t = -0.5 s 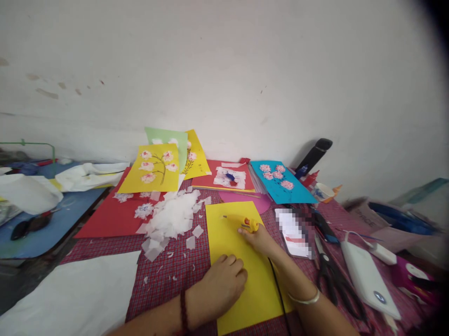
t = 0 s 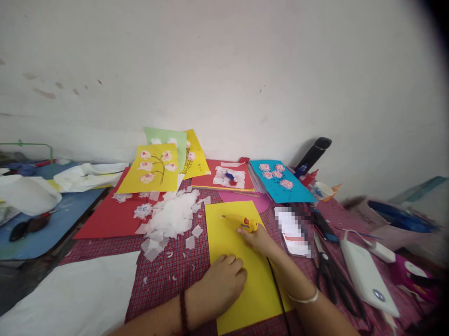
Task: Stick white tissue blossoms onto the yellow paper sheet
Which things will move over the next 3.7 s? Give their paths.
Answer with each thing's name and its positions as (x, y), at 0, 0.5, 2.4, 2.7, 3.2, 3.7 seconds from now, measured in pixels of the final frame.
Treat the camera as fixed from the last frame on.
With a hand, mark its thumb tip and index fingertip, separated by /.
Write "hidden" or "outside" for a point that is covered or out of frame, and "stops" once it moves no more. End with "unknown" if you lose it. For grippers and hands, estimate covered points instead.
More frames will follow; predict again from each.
yellow hot glue gun: (245, 222) (245, 224) (376, 214) (344, 206) (345, 214) (345, 214)
right hand: (239, 230)/(242, 233) (240, 230)/(240, 231) (391, 222)/(386, 215) (342, 216)/(345, 206) (369, 216)/(364, 207) (320, 304)/(314, 303)

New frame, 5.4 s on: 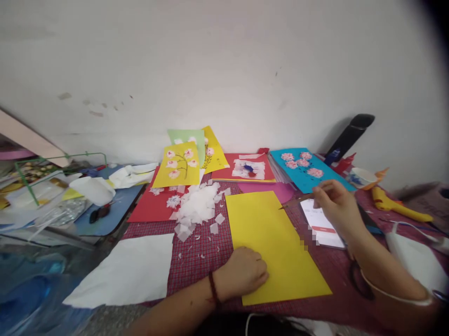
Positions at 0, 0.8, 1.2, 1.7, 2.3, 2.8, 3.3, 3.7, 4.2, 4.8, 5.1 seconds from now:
thin pencil-like stick: hidden (296, 229) (271, 203) (267, 203) (258, 213) (264, 215) (264, 212) (270, 211) (271, 208) (258, 194) (254, 194)
small white tissue piece: hidden hidden (226, 198) (227, 206) (232, 207) (237, 208) (237, 209) (241, 211) (245, 215) (244, 202) (243, 202)
left hand: (269, 277)/(259, 276) (220, 219)/(219, 220) (231, 203)/(228, 204) (230, 205)/(230, 206) (234, 208)/(237, 207) (232, 204)/(237, 208) (238, 208)/(237, 207) (241, 211)/(239, 209) (246, 213)/(247, 212) (243, 232)/(245, 236) (245, 234)/(245, 236)

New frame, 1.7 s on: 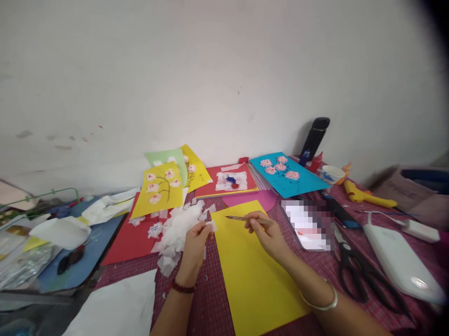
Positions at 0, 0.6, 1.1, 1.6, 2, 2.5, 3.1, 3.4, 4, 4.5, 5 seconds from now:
thin pencil-like stick: (247, 218) (239, 231) (245, 233) (244, 228) (249, 227) (251, 223) (240, 208) (237, 208) (234, 210) (235, 208) (233, 223)
small white tissue piece: (211, 226) (216, 226) (220, 227) (220, 229) (224, 230) (228, 234) (229, 218) stops
left hand: (212, 226)/(214, 226) (217, 228)/(220, 226) (213, 224)/(220, 228) (219, 228)/(219, 227) (223, 231)/(221, 229) (228, 232)/(229, 231) (231, 252)/(234, 256) (233, 253)/(234, 256) (234, 253)/(234, 255) (234, 254)/(233, 255) (203, 252)/(206, 251)
right hand: (251, 221)/(245, 221) (241, 234)/(236, 234) (242, 234)/(235, 232) (243, 231)/(238, 231) (247, 226)/(242, 225) (246, 222)/(243, 225) (239, 207)/(237, 212) (237, 206)/(237, 212) (233, 210)/(232, 215) (234, 207)/(233, 213) (233, 221)/(232, 224)

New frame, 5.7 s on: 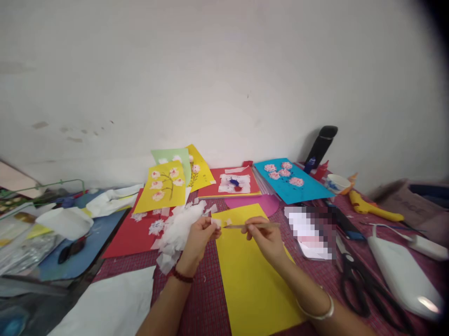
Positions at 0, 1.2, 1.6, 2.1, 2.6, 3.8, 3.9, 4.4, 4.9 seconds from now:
thin pencil-like stick: (251, 226) (248, 227) (248, 223) (243, 210) (233, 212) (235, 208) (237, 205) (242, 222) (250, 219)
small white tissue piece: (216, 223) (223, 232) (226, 232) (227, 216) stops
left hand: (217, 224)/(215, 226) (222, 231)/(221, 230) (227, 234)/(226, 234) (223, 234)/(225, 235) (229, 248)/(229, 253) (230, 249)/(230, 253) (229, 248)/(230, 252) (194, 224)/(197, 225) (203, 214)/(205, 217)
right hand: (249, 225)/(247, 224) (242, 228)/(241, 229) (244, 224)/(243, 226) (241, 206)/(240, 213) (230, 213)/(229, 217) (231, 207)/(231, 213) (233, 204)/(232, 209) (241, 220)/(237, 222) (248, 217)/(242, 219)

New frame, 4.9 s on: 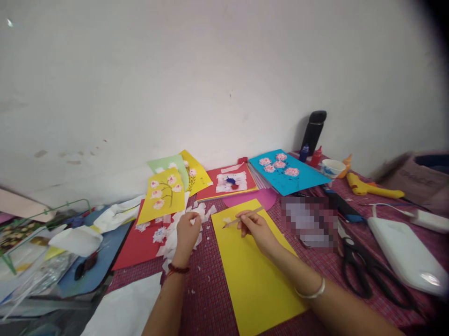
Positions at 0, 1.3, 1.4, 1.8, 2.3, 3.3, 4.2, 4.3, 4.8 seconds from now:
small white tissue piece: (194, 220) (216, 224) (216, 225) (216, 227) (219, 230) (226, 231) (227, 222) stops
left hand: (201, 217)/(203, 219) (219, 229)/(214, 231) (219, 229)/(214, 232) (209, 224)/(213, 230) (217, 229)/(217, 227) (225, 233)/(226, 229) (230, 242)/(235, 243) (233, 247)/(237, 247) (233, 248)/(236, 248)
right hand: (242, 215)/(237, 218) (239, 223)/(234, 223) (238, 224)/(233, 223) (238, 225)/(233, 224) (238, 223)/(235, 222) (240, 221)/(237, 222) (242, 214)/(238, 215) (239, 217)/(235, 219) (232, 221)/(227, 223)

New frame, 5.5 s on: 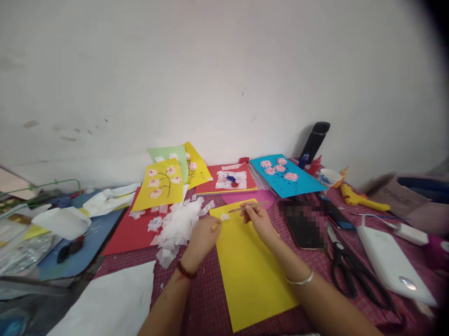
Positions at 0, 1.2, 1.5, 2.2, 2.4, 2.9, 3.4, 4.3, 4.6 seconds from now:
thin pencil-like stick: (244, 207) (245, 216) (244, 217) (250, 217) (247, 215) (247, 212) (245, 212) (237, 213) (234, 216)
small white tissue piece: hidden (221, 218) (221, 218) (230, 221) (228, 220) (228, 218) (230, 217) (226, 217) (224, 218)
left hand: (218, 223)/(220, 224) (221, 215)/(222, 214) (219, 213)/(223, 214) (229, 221)/(229, 220) (227, 221)/(228, 220) (226, 219)/(227, 218) (216, 223)/(222, 223) (215, 220)/(219, 214) (214, 222)/(218, 222)
right hand: (246, 204)/(241, 206) (240, 218)/(233, 216) (239, 218)/(232, 217) (240, 217)/(239, 219) (239, 218)/(237, 218) (242, 215)/(238, 215) (242, 210)/(240, 211) (232, 216)/(229, 217) (230, 218)/(228, 222)

